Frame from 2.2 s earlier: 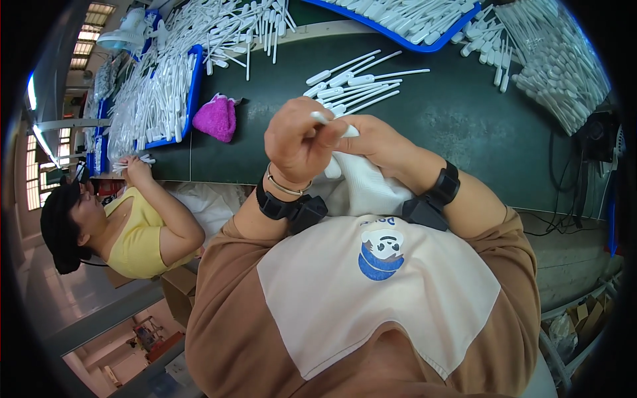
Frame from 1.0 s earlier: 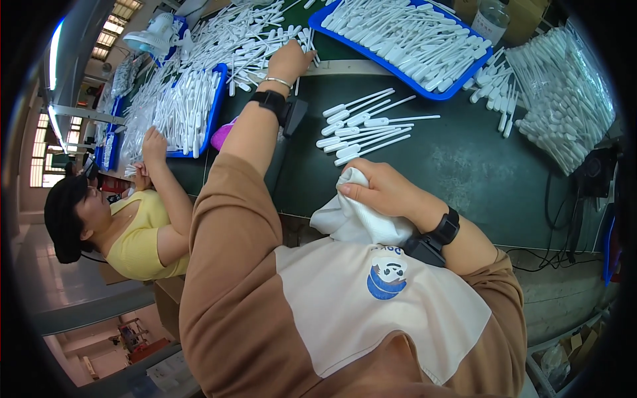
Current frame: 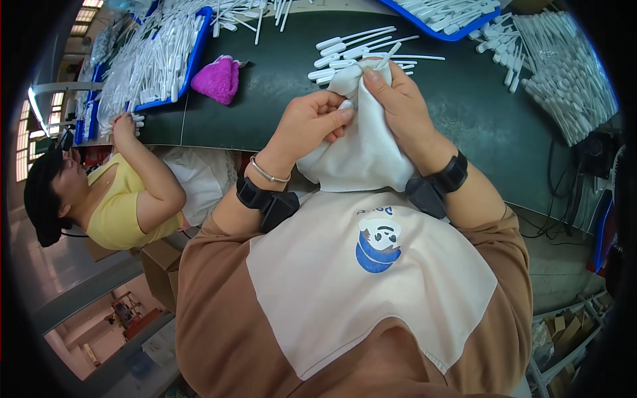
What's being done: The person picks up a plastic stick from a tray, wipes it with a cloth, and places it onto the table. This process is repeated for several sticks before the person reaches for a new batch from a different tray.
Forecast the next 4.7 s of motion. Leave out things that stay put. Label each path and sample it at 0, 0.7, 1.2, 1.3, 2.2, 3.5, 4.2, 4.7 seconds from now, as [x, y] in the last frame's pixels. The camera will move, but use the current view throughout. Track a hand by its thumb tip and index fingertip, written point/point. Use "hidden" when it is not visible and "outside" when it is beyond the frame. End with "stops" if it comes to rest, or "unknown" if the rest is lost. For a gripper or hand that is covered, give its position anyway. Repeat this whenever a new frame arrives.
white wiping cloth: [360, 139] [352, 131] [362, 112] [362, 110] [357, 121] [356, 130] [360, 136] [372, 122]
white plastic stick: [368, 78] [308, 15] outside outside hidden hidden hidden hidden
white plastic stick: hidden hidden hidden hidden hidden [301, 52] [332, 71] [367, 94]
left hand: [349, 109]/[350, 112] [291, 39]/[304, 46] outside outside outside [318, 88]/[320, 89] [342, 104]/[343, 111] [355, 134]/[360, 133]
right hand: [370, 73]/[357, 67] [367, 71]/[351, 66] [370, 77]/[356, 74] [370, 79]/[356, 78] [369, 77]/[355, 76] [375, 64]/[361, 63] [370, 78]/[344, 66] [384, 63]/[372, 54]

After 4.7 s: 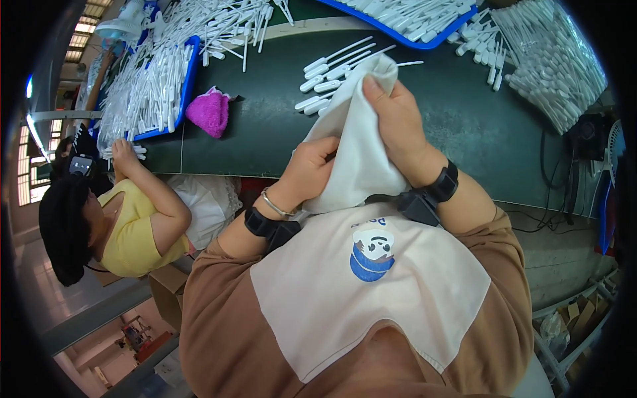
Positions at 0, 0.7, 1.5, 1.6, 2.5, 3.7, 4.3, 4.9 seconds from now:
white wiping cloth: [358, 141] [348, 166] [349, 161] [347, 164] [342, 171] [339, 171] [338, 164] [339, 165]
white plastic stick: [352, 114] [325, 98] [342, 92] [345, 99] [308, 97] [356, 44] [356, 67] [356, 67]
left hand: [345, 153]/[349, 152] [308, 126]/[330, 140] [331, 120]/[346, 135] [336, 126]/[347, 142] [318, 93]/[321, 102] [357, 55]/[342, 54] [277, 2]/outside [254, 28]/[261, 26]
right hand: [364, 84]/[353, 75] [334, 121]/[314, 104] [342, 109]/[322, 115] [338, 115]/[321, 116] [328, 128]/[317, 112] [318, 147]/[317, 144] [324, 143]/[323, 140] [323, 138]/[321, 137]

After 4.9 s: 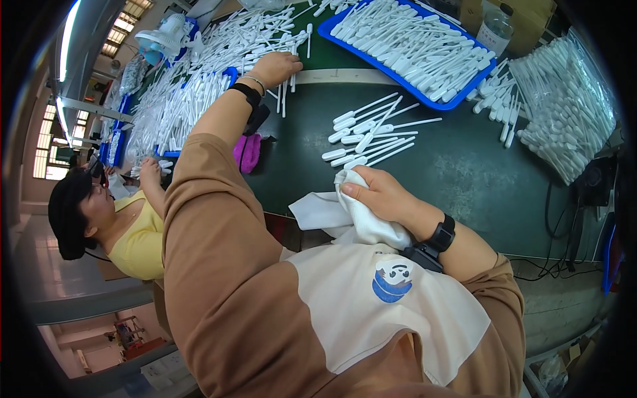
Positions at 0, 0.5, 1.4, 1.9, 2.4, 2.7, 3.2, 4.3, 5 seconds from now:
white wiping cloth: [356, 213] [362, 202] [368, 201] [353, 212] [372, 194] [370, 217] [372, 202] [360, 217] [359, 222]
white plastic stick: [294, 73] [319, 111] [350, 163] [339, 150] [376, 174] [360, 167] [376, 174] [303, 143] [329, 155]
left hand: [289, 68]/[296, 67] [323, 107]/[332, 121] [341, 189]/[343, 189] [340, 172]/[345, 172] [361, 205]/[362, 203] [346, 189]/[359, 199] [353, 198]/[359, 209] [286, 120]/[298, 126] [328, 144]/[327, 148]
right hand: [345, 187]/[343, 186] [376, 146]/[365, 145] [391, 141]/[374, 139] [361, 172]/[347, 164] [390, 144]/[379, 136] [363, 169]/[353, 159] [395, 142]/[382, 139] [362, 168]/[356, 169] [344, 190]/[343, 173]

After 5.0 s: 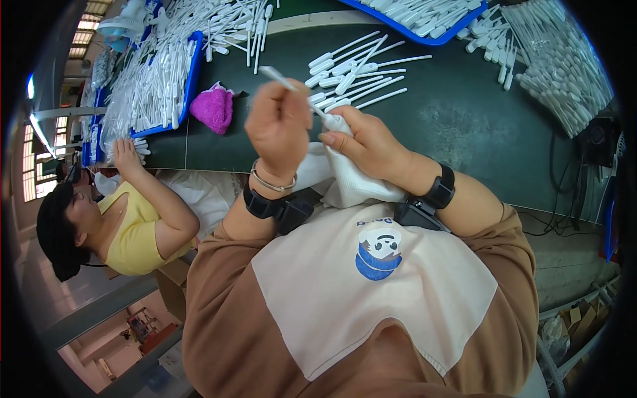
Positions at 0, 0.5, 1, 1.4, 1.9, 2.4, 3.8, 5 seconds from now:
white wiping cloth: [348, 171] [348, 173] [342, 169] [345, 165] [347, 163] [347, 167] [358, 149] [349, 128]
white plastic stick: [304, 99] [323, 82] [324, 33] [336, 52] stops
white plastic stick: hidden hidden hidden hidden [252, 54] [261, 86] [341, 84] [344, 106]
left hand: [301, 87]/[301, 92] [321, 80]/[329, 82] [327, 37]/[318, 38] [305, 26]/[306, 27] [251, 34]/[264, 29] [249, 58]/[260, 54] [348, 120]/[349, 123] [341, 137]/[353, 142]
right hand: [327, 137]/[324, 119] [326, 146]/[328, 135] [328, 136]/[330, 128] [333, 134]/[335, 128] [332, 132]/[332, 125] [333, 128]/[335, 123] [371, 87]/[348, 74] [372, 81]/[363, 64]

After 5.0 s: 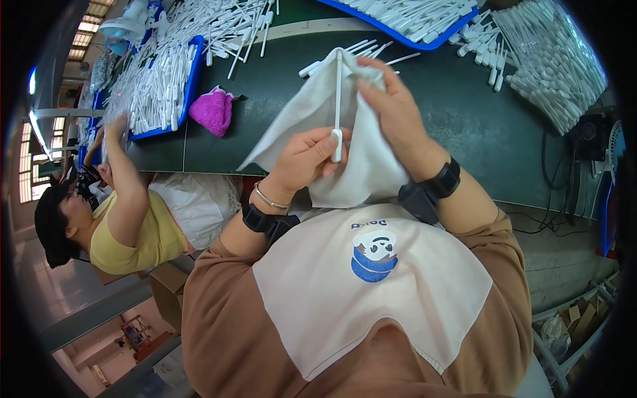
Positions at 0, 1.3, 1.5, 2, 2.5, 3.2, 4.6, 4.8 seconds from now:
white wiping cloth: [343, 127] [333, 159] [343, 155] [340, 169] [341, 170] [348, 170] [333, 152] [331, 155]
white plastic stick: [338, 107] [332, 96] [348, 91] [288, 105] [303, 94] [312, 93] [321, 52] [321, 52]
left hand: [336, 138]/[348, 143] [323, 121]/[340, 127] [327, 142]/[332, 153] [281, 95]/[292, 97] [312, 89]/[308, 101] [318, 93]/[313, 93] [265, 22]/[275, 21] [258, 25]/[266, 22]
right hand: [366, 81]/[357, 66] [335, 123]/[316, 104] [335, 121]/[326, 108] [329, 132]/[320, 120] [326, 134]/[321, 113] [328, 131]/[318, 118] [336, 123]/[319, 107] [335, 123]/[319, 107]

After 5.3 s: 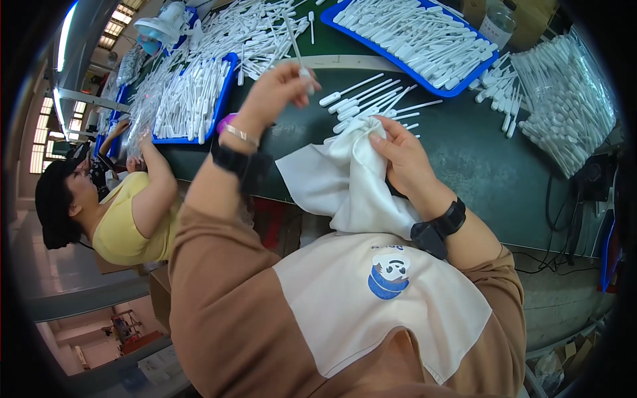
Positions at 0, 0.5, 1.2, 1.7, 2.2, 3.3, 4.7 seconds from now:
white wiping cloth: [353, 181] [361, 186] [377, 171] [366, 182] [356, 194] [362, 216] [366, 217]
white plastic stick: [300, 58] [334, 125] [381, 149] [375, 139] [350, 138] [381, 187] hidden
left hand: [308, 80]/[312, 80] [340, 157]/[343, 155] [362, 183]/[366, 181] [348, 171]/[359, 176] [336, 161]/[347, 167] [374, 177]/[373, 176] [381, 129]/[394, 96]
right hand: [372, 136]/[365, 120] [374, 135]/[370, 116] [396, 122]/[385, 111] [378, 141]/[364, 138] [361, 151]/[344, 146] [370, 139]/[351, 150] [339, 192]/[346, 188]

